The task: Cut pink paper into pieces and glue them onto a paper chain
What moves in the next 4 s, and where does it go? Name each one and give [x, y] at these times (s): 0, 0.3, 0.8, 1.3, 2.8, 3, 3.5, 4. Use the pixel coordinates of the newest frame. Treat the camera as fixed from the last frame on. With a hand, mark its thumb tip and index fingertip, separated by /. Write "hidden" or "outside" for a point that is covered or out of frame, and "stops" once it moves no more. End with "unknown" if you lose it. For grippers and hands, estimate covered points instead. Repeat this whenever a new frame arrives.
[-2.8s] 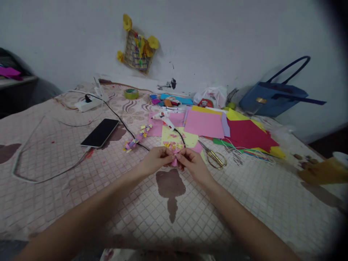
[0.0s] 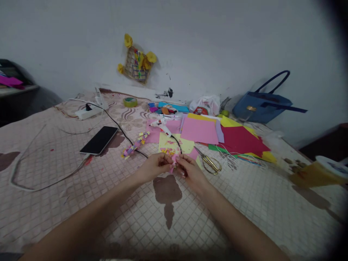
pink paper tassel ornament on a string: [173, 164] [173, 165] [167, 154] [151, 166] [156, 178] stops
left hand: [175, 166]/[172, 165] [175, 161]/[173, 165] [168, 152]/[164, 156] [151, 163]/[146, 170] [156, 142]/[156, 144] [157, 143]/[156, 145] [159, 146]/[159, 147] [163, 152]/[165, 154]
right hand: [177, 157]/[178, 162] [177, 158]/[177, 162] [167, 170]/[167, 173] [195, 154]/[191, 154] [207, 149]/[209, 155] [209, 148]/[207, 145] [211, 148]/[209, 148] [187, 153]/[181, 153]

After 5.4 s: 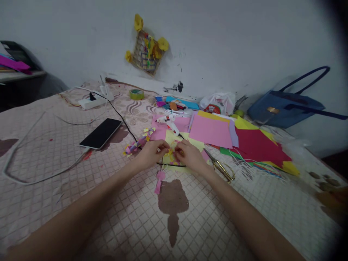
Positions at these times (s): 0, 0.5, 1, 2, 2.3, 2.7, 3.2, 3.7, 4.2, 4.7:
left hand: [167, 150]/[170, 150] [171, 151]/[172, 152] [172, 153]/[172, 154] [171, 152]/[170, 154] [170, 153]/[168, 155] [169, 154]/[168, 156] [168, 154]/[168, 156] [169, 153]/[168, 155] [169, 153]/[168, 155] [173, 157]/[174, 155]
right hand: [177, 153]/[176, 153] [179, 151]/[178, 152] [177, 152]/[176, 153] [185, 144]/[185, 147] [185, 154]/[183, 154] [182, 154]/[180, 154] [181, 152]/[182, 154] [180, 155]/[179, 157] [179, 158]/[177, 158] [175, 156]/[177, 155]

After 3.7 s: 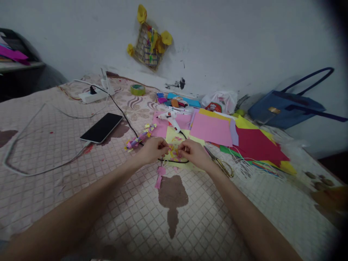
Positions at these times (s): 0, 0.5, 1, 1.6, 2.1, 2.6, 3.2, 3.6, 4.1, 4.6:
small pink paper piece: hidden hidden [175, 150] [175, 150] [175, 150] [176, 150] [179, 179] stops
left hand: [170, 149]/[169, 151] [170, 150]/[169, 151] [174, 153]/[175, 152] [174, 153]/[173, 152] [177, 152]/[174, 155] [174, 152]/[173, 154] [168, 153]/[170, 153] [167, 152]/[168, 153] [172, 152]/[172, 154] [165, 144]/[164, 145]
right hand: [181, 152]/[180, 153] [180, 154]/[178, 155] [176, 152]/[178, 152] [177, 151]/[179, 152] [176, 151]/[179, 151] [176, 151]/[179, 152] [183, 171]/[184, 172] [185, 159]/[185, 161] [177, 155]/[176, 156] [181, 128]/[183, 124]

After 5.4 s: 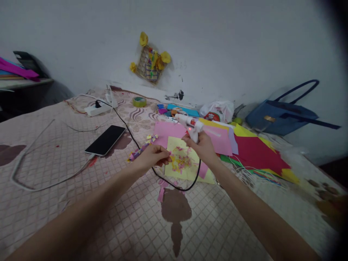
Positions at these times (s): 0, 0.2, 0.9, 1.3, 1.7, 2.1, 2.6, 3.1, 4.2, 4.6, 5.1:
white hot glue gun: [191, 125] [187, 137] [188, 137] [190, 138] [193, 151] [192, 154] [191, 154] [191, 154] [178, 149] stops
small pink paper piece: hidden hidden hidden hidden [163, 148] [163, 147] [163, 147] [163, 147] [159, 172] [158, 176] [158, 174]
left hand: [172, 154]/[169, 157] [174, 153]/[172, 157] [177, 158]/[176, 152] [176, 155]/[173, 157] [166, 147]/[164, 150] [164, 147]/[162, 149] [164, 147]/[162, 149] [165, 147]/[162, 149] [159, 174]/[158, 175] [158, 178]/[157, 181] [159, 177]/[157, 179]
right hand: [186, 138]/[186, 136] [182, 151]/[180, 147] [182, 153]/[183, 147] [185, 150]/[185, 150] [190, 163]/[193, 174] [187, 165]/[192, 179] [187, 166]/[191, 178] [187, 165]/[192, 179] [186, 165]/[183, 162] [168, 191]/[163, 191] [167, 186]/[162, 188]

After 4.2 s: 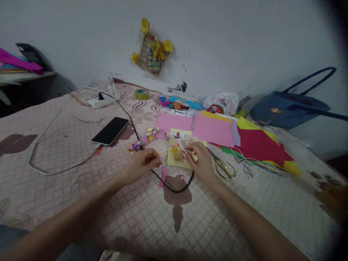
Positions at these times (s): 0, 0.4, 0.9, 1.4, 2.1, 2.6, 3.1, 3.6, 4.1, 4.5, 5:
pink paper tassel ornament on a string: [164, 177] [162, 180] [163, 177] [166, 178] [162, 179] [171, 170] [176, 168] [179, 167] [182, 167] stops
small pink paper piece: [161, 159] [160, 163] [160, 162] [161, 162] [159, 159] [165, 159] [171, 163] hidden hidden hidden hidden
left hand: [161, 161]/[160, 163] [160, 166]/[159, 168] [161, 164]/[159, 166] [163, 163]/[160, 165] [161, 161]/[159, 162] [166, 159]/[164, 162] [172, 165]/[172, 167] [170, 168]/[174, 169] [173, 168]/[175, 170] [173, 170]/[174, 172] [174, 173]/[175, 174]
right hand: [187, 154]/[184, 151] [169, 177]/[165, 178] [169, 173]/[164, 174] [179, 168]/[172, 164] [167, 180]/[163, 181] [179, 169]/[174, 164] [179, 167]/[179, 166] [181, 168]/[181, 165] [182, 169]/[180, 164] stops

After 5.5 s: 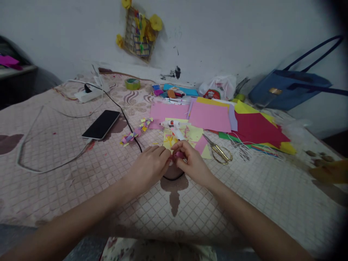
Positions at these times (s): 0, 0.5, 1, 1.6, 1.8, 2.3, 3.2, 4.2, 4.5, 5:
pink paper tassel ornament on a string: [177, 155] [174, 156] [175, 156] [183, 153] [189, 157] [195, 165] [198, 163] [185, 150] [183, 157] [191, 182]
left hand: [170, 162]/[169, 162] [166, 159]/[170, 156] [167, 160]/[172, 160] [158, 154]/[162, 154] [166, 159]/[168, 161] [175, 156]/[178, 156] [191, 172]/[195, 170] [169, 147]/[170, 145] [178, 159]/[173, 163] [171, 169]/[169, 171]
right hand: [177, 159]/[172, 150] [177, 158]/[173, 150] [176, 159]/[173, 150] [187, 153]/[184, 147] [194, 157]/[190, 149] [199, 166]/[193, 157] [205, 161]/[198, 150] [189, 149]/[185, 140] [187, 154]/[183, 146] [202, 174]/[197, 170]

